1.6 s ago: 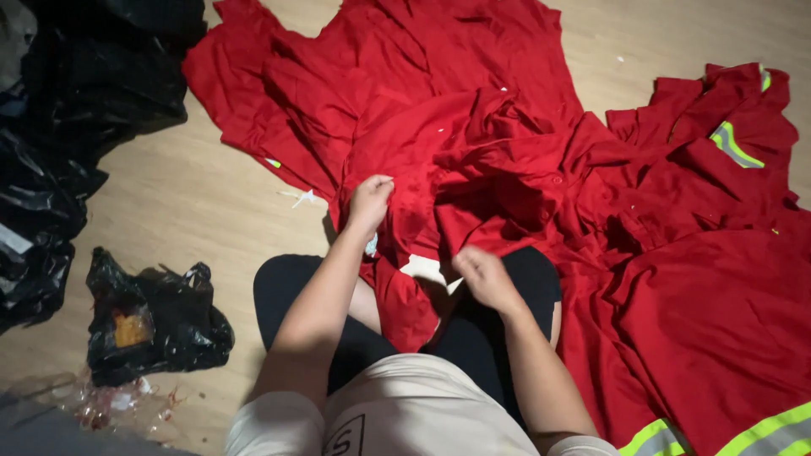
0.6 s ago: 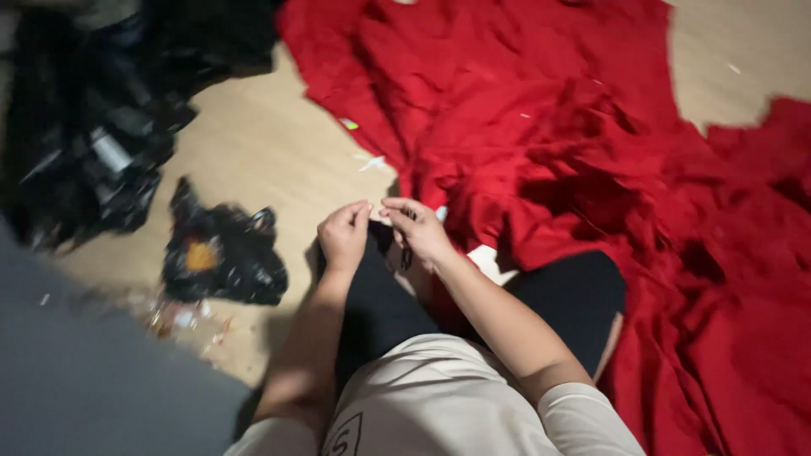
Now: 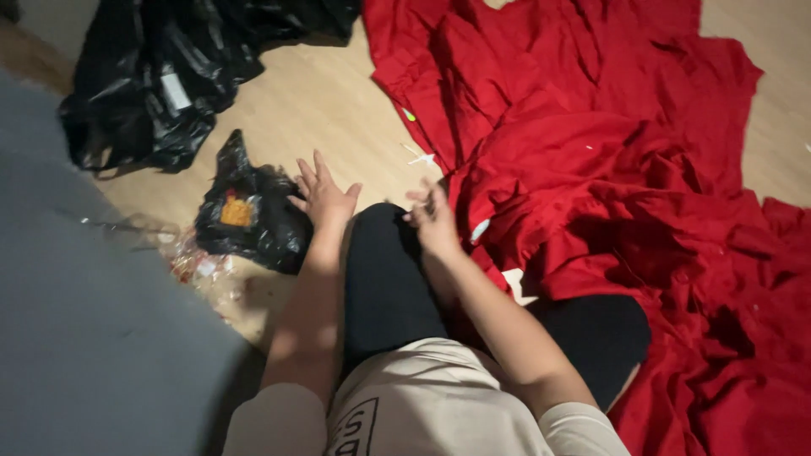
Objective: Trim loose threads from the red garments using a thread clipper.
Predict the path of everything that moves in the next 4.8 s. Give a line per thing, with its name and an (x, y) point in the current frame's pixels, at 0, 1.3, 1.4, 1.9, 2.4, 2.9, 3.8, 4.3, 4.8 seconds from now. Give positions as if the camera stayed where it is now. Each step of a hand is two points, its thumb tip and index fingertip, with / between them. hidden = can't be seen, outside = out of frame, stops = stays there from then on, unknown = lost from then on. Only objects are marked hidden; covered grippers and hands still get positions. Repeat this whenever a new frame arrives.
red coverall with reflective stripes: (596, 209) (608, 237) (614, 239) (644, 233) (609, 248) (591, 223) (590, 209) (594, 228) (596, 225)
small black thread clipper: (428, 205) hidden hidden hidden (660, 409) hidden hidden hidden hidden
left hand: (359, 188)/(314, 153) (508, 291)/(506, 259) (510, 283)/(501, 271) (530, 115)/(559, 107) (613, 192)/(625, 175) (610, 287)/(615, 276) (671, 211)/(678, 195) (633, 177)/(634, 171) (473, 112)/(419, 87)
right hand: (415, 208)/(426, 180) (750, 341)/(775, 355) (751, 350)/(762, 356) outside (624, 410)/(630, 407) (691, 238)/(711, 235) (698, 210)/(693, 217) (702, 224)/(694, 228) (691, 256)/(717, 240)

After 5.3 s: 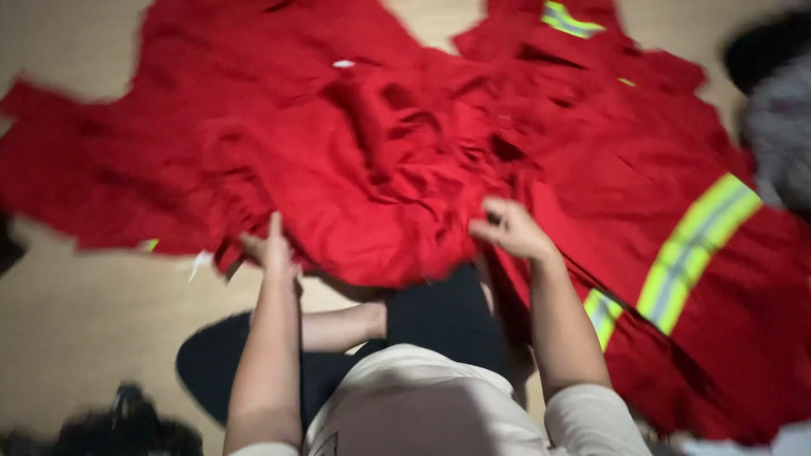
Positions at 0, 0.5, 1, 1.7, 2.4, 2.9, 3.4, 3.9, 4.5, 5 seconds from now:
red coverall with reflective stripes: (387, 184) (487, 170) (478, 164) (470, 161) (450, 162) (446, 150) stops
left hand: (272, 214)/(242, 233) (466, 222)/(468, 166) (534, 201)/(526, 181) (482, 112)/(481, 107) (549, 159)/(564, 151) (604, 241)/(602, 238) (612, 297)/(607, 292) (552, 225)/(557, 224) (594, 279)/(597, 273) (520, 266)/(526, 265)
right hand: (463, 229)/(477, 226) outside outside (801, 322)/outside (683, 257)/(712, 248) (678, 266)/(720, 252) (668, 330)/(664, 317) (638, 320)/(641, 319) (619, 329)/(624, 327) (568, 301)/(568, 299)

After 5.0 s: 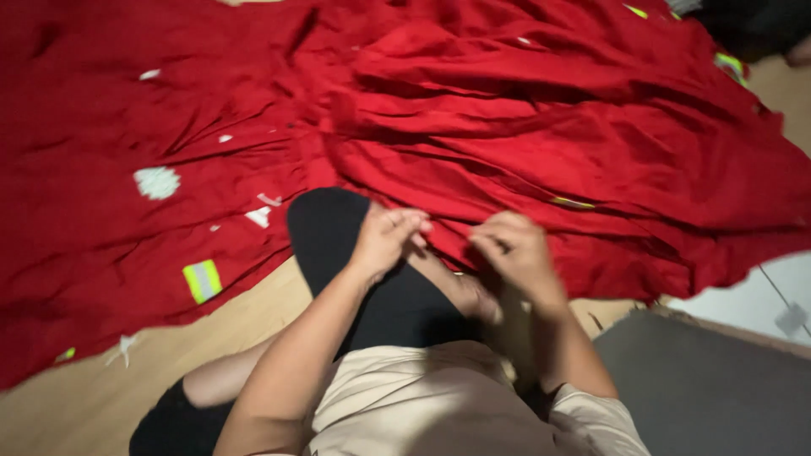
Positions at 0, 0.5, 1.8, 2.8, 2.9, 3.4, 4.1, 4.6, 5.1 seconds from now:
red coverall with reflective stripes: (329, 114) (329, 114) (329, 114) (309, 103) (302, 115) (298, 116) (294, 131) (292, 132) (286, 135)
left hand: (419, 219)/(427, 214) (280, 308)/(284, 299) outside (178, 311)/(185, 317) (116, 344)/(124, 348) (100, 406)/(100, 425) (172, 293)/(142, 313) (252, 313)/(254, 289) (153, 300)/(136, 313)
right hand: (470, 239)/(469, 237) (276, 315)/(277, 309) (231, 315)/(231, 300) (229, 329)/(206, 319) (217, 306)/(191, 290) (232, 231)/(231, 205) (288, 377)/(284, 386) (206, 276)/(196, 251) (255, 331)/(250, 343)

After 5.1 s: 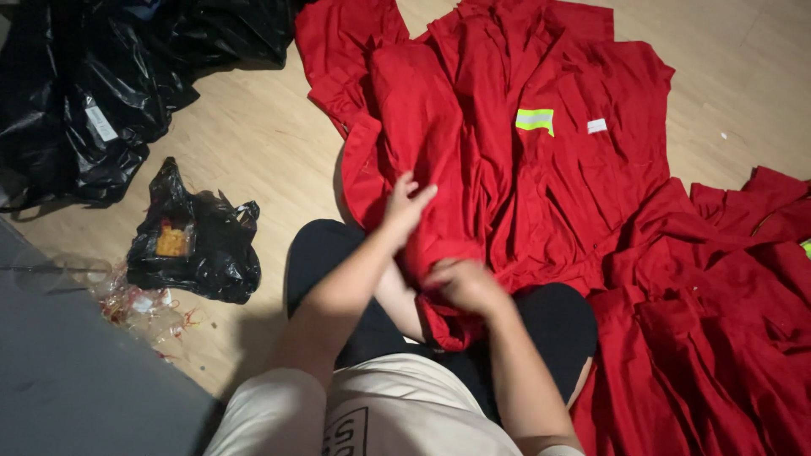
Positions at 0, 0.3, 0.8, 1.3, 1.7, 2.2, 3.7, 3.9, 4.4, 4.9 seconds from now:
red coverall with reflective stripes: (564, 228) (570, 230) (579, 227) (582, 233) (576, 237) (577, 237) (583, 219) stops
small black thread clipper: hidden hidden hidden hidden (501, 253) hidden (590, 243) hidden hidden hidden
left hand: (436, 191)/(410, 175) (424, 184)/(430, 162) (479, 270)/(498, 263) (492, 296)/(500, 287) (445, 215)/(441, 215) (407, 201)/(398, 200) (472, 288)/(483, 243) (433, 239)/(415, 205) (411, 211)/(385, 196) (423, 214)/(414, 201)
right hand: (441, 284)/(427, 282) (428, 271)/(421, 263) (522, 227)/(515, 225) (532, 229)/(518, 222) (505, 225)/(509, 224) (480, 235)/(482, 226) (606, 232)/(633, 232) (558, 215)/(569, 206) (626, 260)/(630, 242) (595, 235)/(633, 224)

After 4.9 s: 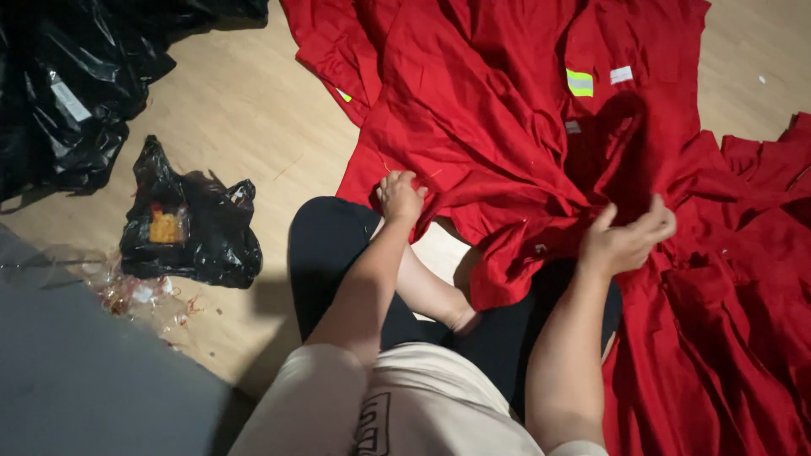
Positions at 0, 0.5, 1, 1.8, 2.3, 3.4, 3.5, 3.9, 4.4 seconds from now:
left hand: (424, 189)/(414, 175) (408, 165)/(412, 170) (337, 127)/(284, 129) (313, 132)/(306, 112) (427, 191)/(420, 148) (442, 186)/(448, 184) (442, 185)/(448, 182) (458, 191)/(458, 195) (463, 202)/(464, 181)
right hand: (612, 209)/(656, 196) (541, 192)/(555, 181) (507, 204)/(515, 196) (532, 225)/(546, 198) (518, 203)/(520, 195) (484, 199)/(486, 198) (495, 198)/(495, 198) (464, 204)/(469, 197) (502, 200)/(505, 199)

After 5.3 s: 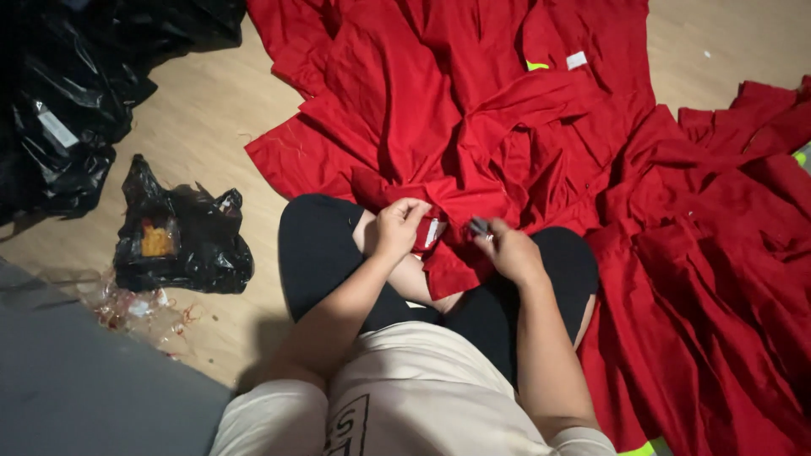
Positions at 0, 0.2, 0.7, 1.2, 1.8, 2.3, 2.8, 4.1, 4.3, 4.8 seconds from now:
small black thread clipper: (479, 228) (468, 217) (450, 217) (482, 213) (479, 206) (481, 205) (480, 205) (439, 233) (440, 233) (447, 232)
left hand: (424, 205)/(426, 207) (428, 209)/(429, 210) (432, 213)/(433, 214) (425, 209)/(432, 210) (437, 187)/(443, 188) (458, 210)/(453, 185) (468, 209)/(466, 209) (422, 230)/(425, 232) (422, 230)/(426, 232) (417, 227)/(420, 228)
right hand: (473, 240)/(484, 232) (469, 228)/(475, 211) (455, 224)/(458, 211) (470, 217)/(477, 201) (459, 212)/(466, 202) (469, 210)/(469, 216) (467, 212)/(471, 220) (446, 234)/(445, 243) (447, 235)/(444, 241) (452, 232)/(449, 237)

